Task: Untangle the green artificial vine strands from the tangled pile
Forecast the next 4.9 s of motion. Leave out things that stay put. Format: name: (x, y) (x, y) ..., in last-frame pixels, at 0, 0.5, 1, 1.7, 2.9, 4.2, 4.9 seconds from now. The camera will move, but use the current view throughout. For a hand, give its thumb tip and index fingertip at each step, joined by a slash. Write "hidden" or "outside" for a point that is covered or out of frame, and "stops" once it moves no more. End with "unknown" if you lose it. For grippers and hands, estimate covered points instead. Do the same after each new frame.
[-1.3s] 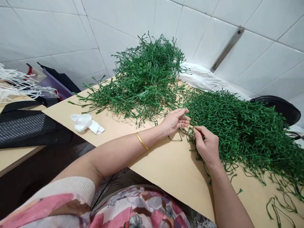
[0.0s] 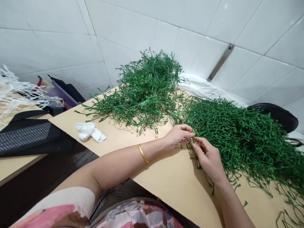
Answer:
long green artificial vine strand: (192, 149) (184, 136) (194, 154) (199, 160) (179, 163) (183, 170) (188, 169)
left hand: (195, 135)/(191, 132) (184, 117)/(185, 119) (195, 137)/(194, 137) (200, 150)/(195, 148) (190, 132)/(188, 130) (196, 138)/(189, 138) (195, 139)/(188, 138)
right hand: (194, 145)/(192, 141) (193, 150)/(190, 149) (201, 136)/(193, 138) (198, 140)/(198, 141) (199, 143)/(196, 136) (195, 142)/(192, 145) (193, 141)/(189, 139)

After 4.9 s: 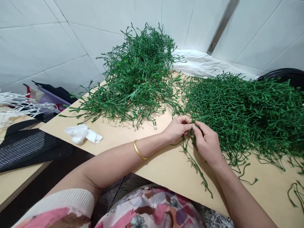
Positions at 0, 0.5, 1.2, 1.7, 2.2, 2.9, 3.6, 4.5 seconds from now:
long green artificial vine strand: (191, 157) (182, 160) (193, 153) (190, 158) (186, 158) (186, 158) (174, 156) (172, 153)
left hand: (197, 125)/(188, 125) (193, 124)/(187, 126) (191, 117)/(185, 120) (192, 119)/(190, 120) (191, 118)/(190, 118) (194, 119)/(193, 121) (190, 116)/(188, 119) (192, 118)/(189, 123)
right hand: (194, 127)/(190, 126) (192, 130)/(193, 137) (211, 122)/(211, 125) (189, 127)/(188, 130) (190, 126)/(187, 130) (191, 125)/(189, 130) (227, 124)/(222, 127) (218, 118)/(201, 119)

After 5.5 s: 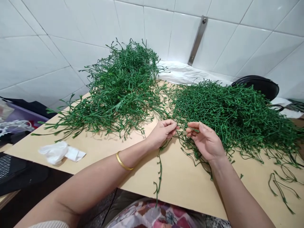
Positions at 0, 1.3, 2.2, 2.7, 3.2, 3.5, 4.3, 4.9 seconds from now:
long green artificial vine strand: (160, 161) (159, 164) (162, 167) (152, 160) (160, 159) (167, 166) (167, 169) (158, 165)
left hand: (180, 125)/(176, 129) (181, 126)/(178, 132) (183, 131)/(180, 132) (178, 126)/(174, 127) (178, 125)/(175, 124) (178, 127)/(175, 126) (183, 133)/(178, 132) (186, 136)/(180, 137)
right hand: (198, 124)/(192, 125) (186, 132)/(182, 128) (185, 133)/(182, 134) (199, 124)/(186, 126) (195, 128)/(192, 129) (196, 128)/(191, 133) (183, 132)/(181, 137) (186, 138)/(190, 148)

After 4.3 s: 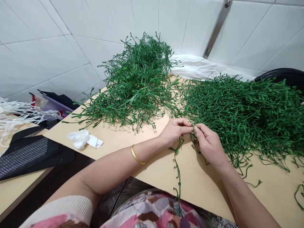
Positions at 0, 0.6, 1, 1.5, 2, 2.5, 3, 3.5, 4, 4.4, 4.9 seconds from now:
long green artificial vine strand: (177, 163) (169, 159) (166, 157) (170, 160) (175, 166) (175, 169) (177, 167) (179, 164) (170, 166) (174, 165) (174, 164)
left hand: (196, 129)/(190, 128) (199, 132)/(192, 134) (194, 124)/(187, 125) (195, 129)/(190, 125) (195, 127)/(191, 128) (192, 125)/(188, 124) (191, 124)/(187, 121) (195, 123)/(190, 123) (194, 126)/(192, 125) (202, 127)/(197, 128) (203, 128)/(196, 130)
right hand: (195, 129)/(193, 134) (199, 134)/(203, 146) (216, 131)/(215, 137) (198, 130)/(193, 124) (200, 127)/(193, 125) (194, 130)/(191, 126) (192, 129)/(188, 127) (192, 130)/(190, 133) (225, 133)/(218, 139) (221, 123)/(214, 122) (204, 129)/(198, 126)

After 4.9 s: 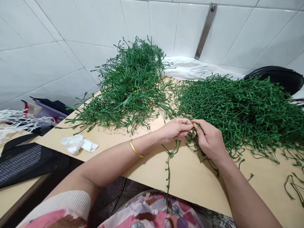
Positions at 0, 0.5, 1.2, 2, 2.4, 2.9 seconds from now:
long green artificial vine strand: (169, 163) (167, 162) (172, 162) (161, 155) (164, 155) (162, 143)
left hand: (195, 126)/(189, 129) (195, 130)/(193, 135) (192, 125)/(187, 126) (191, 137)/(190, 136) (189, 119)/(187, 121) (176, 106)/(176, 108)
right hand: (196, 127)/(190, 125) (202, 126)/(202, 135) (192, 124)/(193, 124) (193, 134)/(197, 143) (244, 127)/(243, 144) (218, 152)/(217, 132)

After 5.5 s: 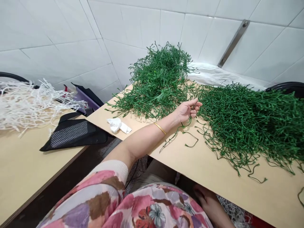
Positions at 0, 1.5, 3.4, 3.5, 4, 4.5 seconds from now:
long green artificial vine strand: (176, 133) (189, 131) hidden hidden hidden hidden
left hand: (198, 99)/(200, 106) (203, 104)/(205, 108) unknown
right hand: (196, 193)/(187, 193) (203, 125)/(206, 131) (198, 128)/(196, 130) (198, 128)/(196, 130) (206, 124)/(210, 112) (209, 122)/(206, 125)

